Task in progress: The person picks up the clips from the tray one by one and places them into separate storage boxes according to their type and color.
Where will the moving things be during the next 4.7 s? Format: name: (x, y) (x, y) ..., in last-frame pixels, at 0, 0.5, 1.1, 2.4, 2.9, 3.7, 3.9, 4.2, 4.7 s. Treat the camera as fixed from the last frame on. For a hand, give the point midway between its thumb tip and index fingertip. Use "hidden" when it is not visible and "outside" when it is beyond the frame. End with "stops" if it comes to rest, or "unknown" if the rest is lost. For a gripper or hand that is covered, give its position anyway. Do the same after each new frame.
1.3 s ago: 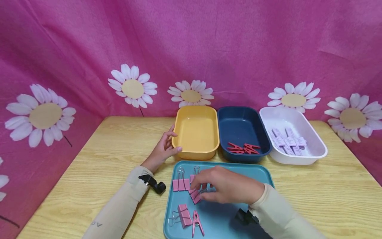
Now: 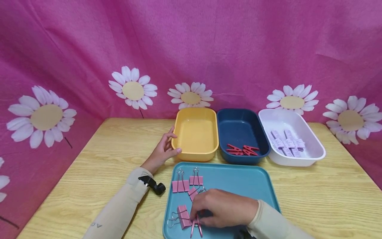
red plastic clothespin: (196, 225) (200, 222) (203, 222) (208, 209) (211, 197) (214, 163) (215, 156) (220, 151) (230, 145)
right hand: (197, 218) (200, 218) (205, 218) (211, 208) (214, 196) (217, 165) (218, 158) (224, 153) (234, 146)

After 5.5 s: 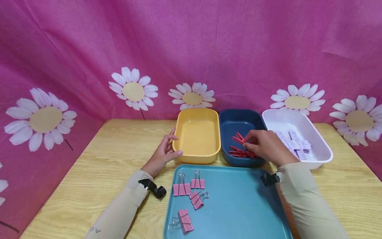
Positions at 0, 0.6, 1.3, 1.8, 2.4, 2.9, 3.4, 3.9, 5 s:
red plastic clothespin: (241, 139) (242, 141) (243, 146) (241, 147) stops
right hand: (244, 144) (246, 143) (246, 143) (246, 145) (244, 145) (244, 144) (238, 143) (225, 149) (201, 177)

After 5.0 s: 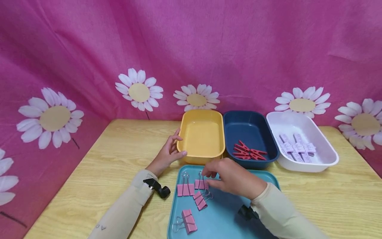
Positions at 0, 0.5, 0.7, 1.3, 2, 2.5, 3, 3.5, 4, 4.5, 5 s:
small pink binder clip: (200, 200) (200, 200) (200, 200) (198, 200) (198, 201) (200, 202) (201, 198) (203, 188) (207, 176) (209, 160) (207, 151)
right hand: (206, 178) (199, 190) (198, 192) (198, 197) (198, 199) (199, 200) (200, 197) (203, 187) (206, 175) (207, 159) (206, 149)

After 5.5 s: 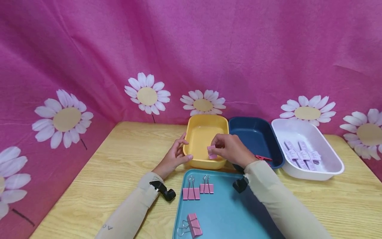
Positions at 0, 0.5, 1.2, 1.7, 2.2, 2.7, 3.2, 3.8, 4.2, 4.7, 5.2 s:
right hand: (211, 149) (211, 153) (212, 153) (214, 154) (214, 160) (211, 170) (209, 177) (205, 180) (204, 182) (206, 185) (208, 185)

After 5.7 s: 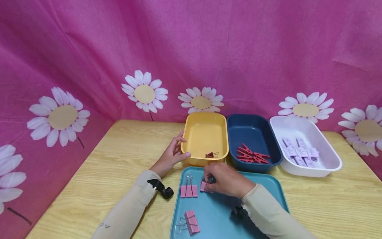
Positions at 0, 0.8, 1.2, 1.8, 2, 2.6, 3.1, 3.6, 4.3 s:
small pink binder clip: (205, 187) (206, 182) (205, 175) (206, 157) (207, 152) (209, 147) stops
right hand: (207, 183) (209, 178) (209, 173) (211, 157) (211, 152) (213, 146) (212, 144) (210, 141) (207, 144)

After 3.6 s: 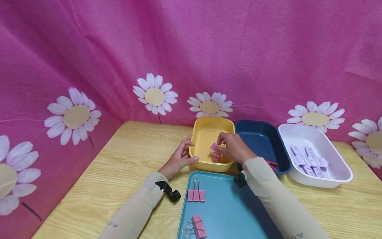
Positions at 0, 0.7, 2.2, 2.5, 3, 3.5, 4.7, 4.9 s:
right hand: (218, 146) (215, 148) (215, 151) (216, 164) (211, 180) (206, 198) (196, 227) (196, 227)

